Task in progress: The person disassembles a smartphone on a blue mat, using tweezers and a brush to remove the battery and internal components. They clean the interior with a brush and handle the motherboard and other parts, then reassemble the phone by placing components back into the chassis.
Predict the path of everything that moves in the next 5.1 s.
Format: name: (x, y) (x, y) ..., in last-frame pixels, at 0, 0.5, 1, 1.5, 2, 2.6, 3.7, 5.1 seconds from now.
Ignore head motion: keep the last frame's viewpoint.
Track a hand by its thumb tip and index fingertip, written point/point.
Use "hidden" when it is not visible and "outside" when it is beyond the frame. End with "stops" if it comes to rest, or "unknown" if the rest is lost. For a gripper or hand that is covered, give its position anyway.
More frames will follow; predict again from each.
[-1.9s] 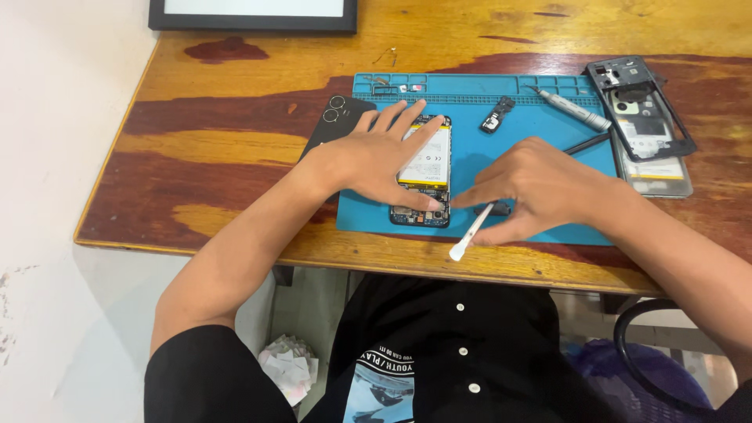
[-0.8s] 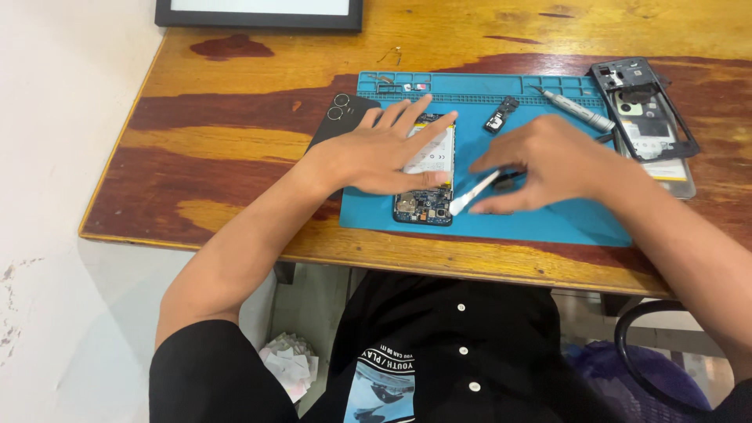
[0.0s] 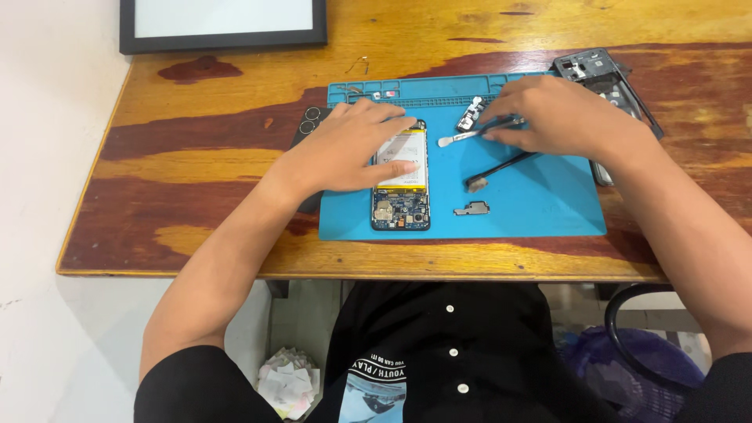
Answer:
flat metal pry tool: (472, 134) (436, 140) stops
black cleaning brush: (510, 162) (492, 146) (439, 150) (422, 134) (443, 135) (449, 132) (432, 137) (417, 153)
left hand: (407, 169)/(411, 122) (396, 132)/(396, 110) (392, 129)/(391, 122) (382, 154)/(395, 129) (391, 202)/(399, 125) (392, 203)/(395, 129) (396, 202)/(395, 120) (385, 214)/(391, 121)
right hand: (496, 139)/(486, 124) (497, 160)/(489, 144) (450, 154)/(439, 145) (450, 148)/(438, 143) (463, 153)/(457, 151) (469, 152)/(459, 148) (458, 158)/(439, 147) (453, 169)/(436, 162)

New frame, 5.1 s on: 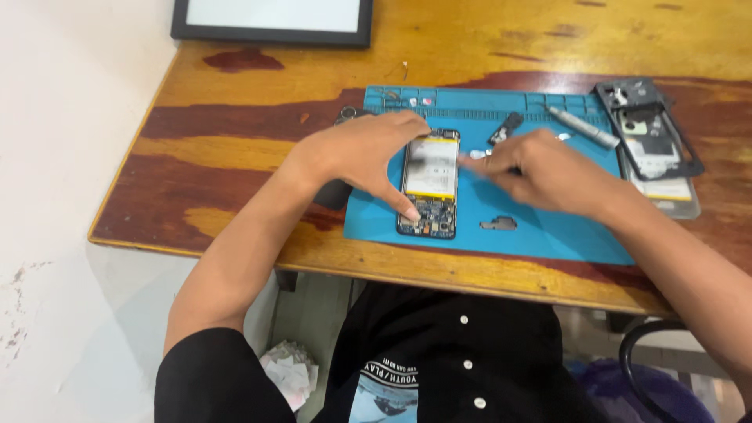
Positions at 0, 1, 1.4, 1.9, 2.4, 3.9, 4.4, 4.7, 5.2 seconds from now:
black cleaning brush: (461, 163) (491, 181) (502, 151) (494, 170) (491, 155) (470, 154) (472, 141) (472, 159) (490, 176)
right hand: (485, 182)/(467, 174) (513, 180)/(495, 169) (523, 175)/(495, 163) (515, 175)/(497, 166) (511, 173)/(487, 163) (491, 174)/(456, 157) (489, 170)/(459, 155) (490, 172)/(462, 163) (512, 179)/(490, 165)

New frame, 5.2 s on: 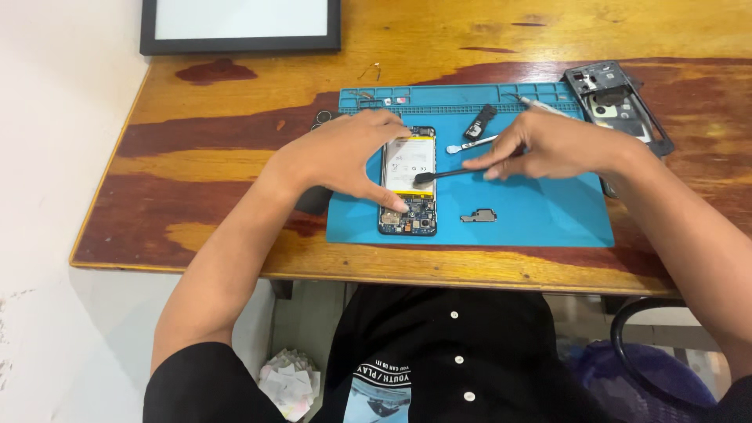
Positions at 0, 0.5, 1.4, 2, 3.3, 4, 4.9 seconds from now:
flat metal pry tool: (479, 142) (479, 142) (490, 141) (466, 145) (505, 98) (488, 119) (475, 192)
black cleaning brush: (463, 172) (501, 149) (470, 149) stops
phone chassis with motherboard: (409, 181) (411, 182) (401, 187) (413, 190) (415, 192) (420, 185) (427, 185)
white and yellow battery: (410, 166) (410, 166) (398, 175) (405, 182) (406, 188) stops
small metal shield bracket: (479, 216) (479, 216) (479, 216) (479, 216) (499, 174) (507, 174) (507, 174)
left hand: (398, 215)/(407, 132) (423, 180)/(425, 137) (371, 233)/(415, 156) (412, 237)/(391, 147) (417, 234)/(432, 167) (430, 218)/(427, 157) (427, 218)/(434, 196)
right hand: (491, 173)/(468, 160) (518, 160)/(524, 144) (510, 142)/(502, 131) (483, 162)/(461, 122) (495, 170)/(462, 109) (495, 135)/(483, 115) (476, 197)/(471, 188)

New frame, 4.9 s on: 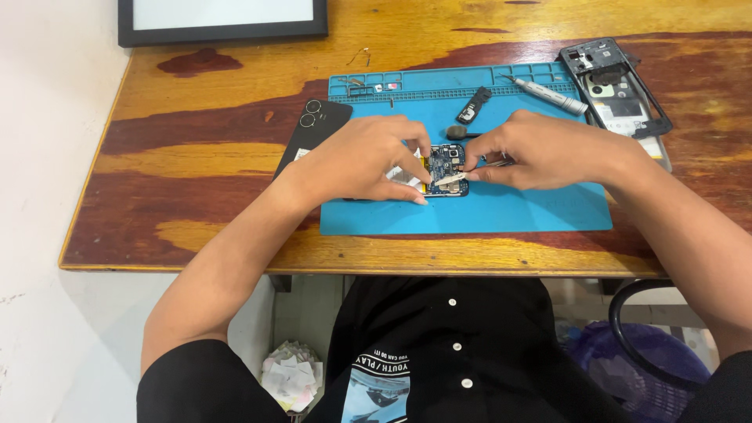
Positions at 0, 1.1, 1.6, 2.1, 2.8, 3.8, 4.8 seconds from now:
flat metal pry tool: (463, 176) (461, 171) (458, 170) (460, 166) (457, 157) (471, 139) (472, 135)
phone chassis with motherboard: (418, 172) (417, 172) (416, 172) (417, 170) (418, 170) (416, 173) (402, 173)
white and yellow battery: (404, 174) (404, 174) (404, 174) (404, 174) (404, 174) (404, 180) (404, 152)
left hand: (419, 206)/(426, 183) (420, 207)/(427, 186) (419, 207)/(427, 186) (417, 207)/(425, 186) (418, 205)/(427, 184) (422, 210)/(434, 180) (423, 160)/(416, 157)
right hand: (468, 182)/(463, 173) (468, 174)/(467, 170) (468, 177)/(472, 173) (470, 169)/(473, 167) (470, 161)/(470, 157) (481, 147)/(486, 143) (487, 140)/(487, 135)

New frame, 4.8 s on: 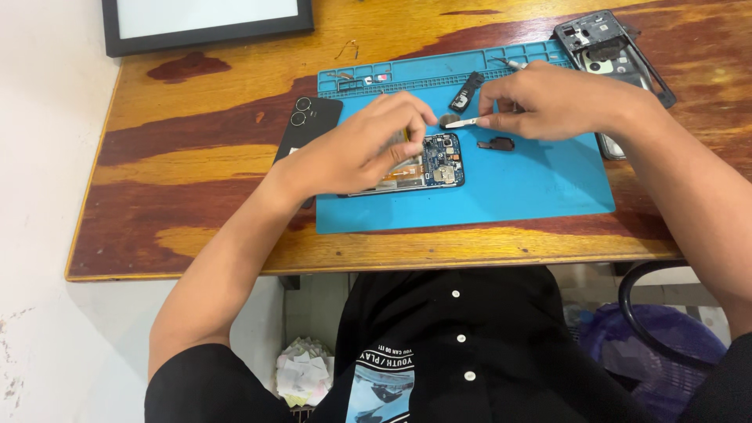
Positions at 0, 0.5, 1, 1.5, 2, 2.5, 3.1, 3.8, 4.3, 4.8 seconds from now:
white and yellow battery: (397, 143) (371, 113) (363, 104) (319, 70) (290, 154) (286, 170) (288, 180) (290, 197) stops
left hand: (417, 151)/(410, 148) (372, 51)/(375, 59) (349, 40)/(353, 32) (319, 21)/outside (311, 116)/(320, 100) (312, 142)/(310, 112) (391, 204)/(393, 135) (383, 194)/(384, 140) (395, 182)/(393, 152) (396, 159)/(386, 154)
right hand: (485, 126)/(485, 121) (486, 126)/(484, 124) (480, 126)/(488, 128) (477, 129)/(482, 130) (474, 130)/(481, 133) (472, 134)/(481, 135) (468, 134)/(485, 136) (470, 134)/(481, 133) (473, 135)/(486, 137) (469, 136)/(485, 138)

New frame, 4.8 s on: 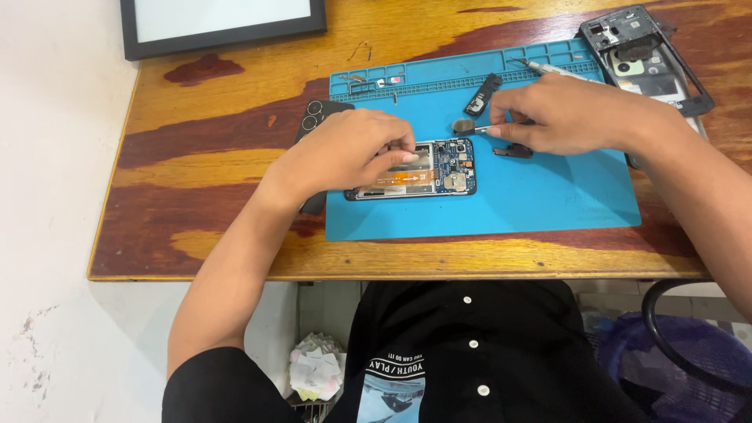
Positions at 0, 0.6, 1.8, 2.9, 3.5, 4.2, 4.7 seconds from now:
flat metal pry tool: (483, 129) (480, 129) hidden (476, 126) (495, 57) (468, 91) (470, 92)
phone chassis with motherboard: (412, 169) (414, 170) (423, 153) (399, 79) (403, 102) (406, 110) (407, 109)
left hand: (412, 159)/(401, 154) (411, 181)/(405, 171) (406, 184)/(381, 152) (400, 115)/(408, 33) (437, 145)/(422, 41) (443, 149)/(442, 83) (442, 152)/(428, 89)
right hand: (487, 136)/(505, 137) (487, 136)/(501, 135) (492, 134)/(505, 134) (480, 131)/(492, 131) (479, 86)/(485, 97) (457, 113)/(465, 137) (456, 123)/(461, 138)

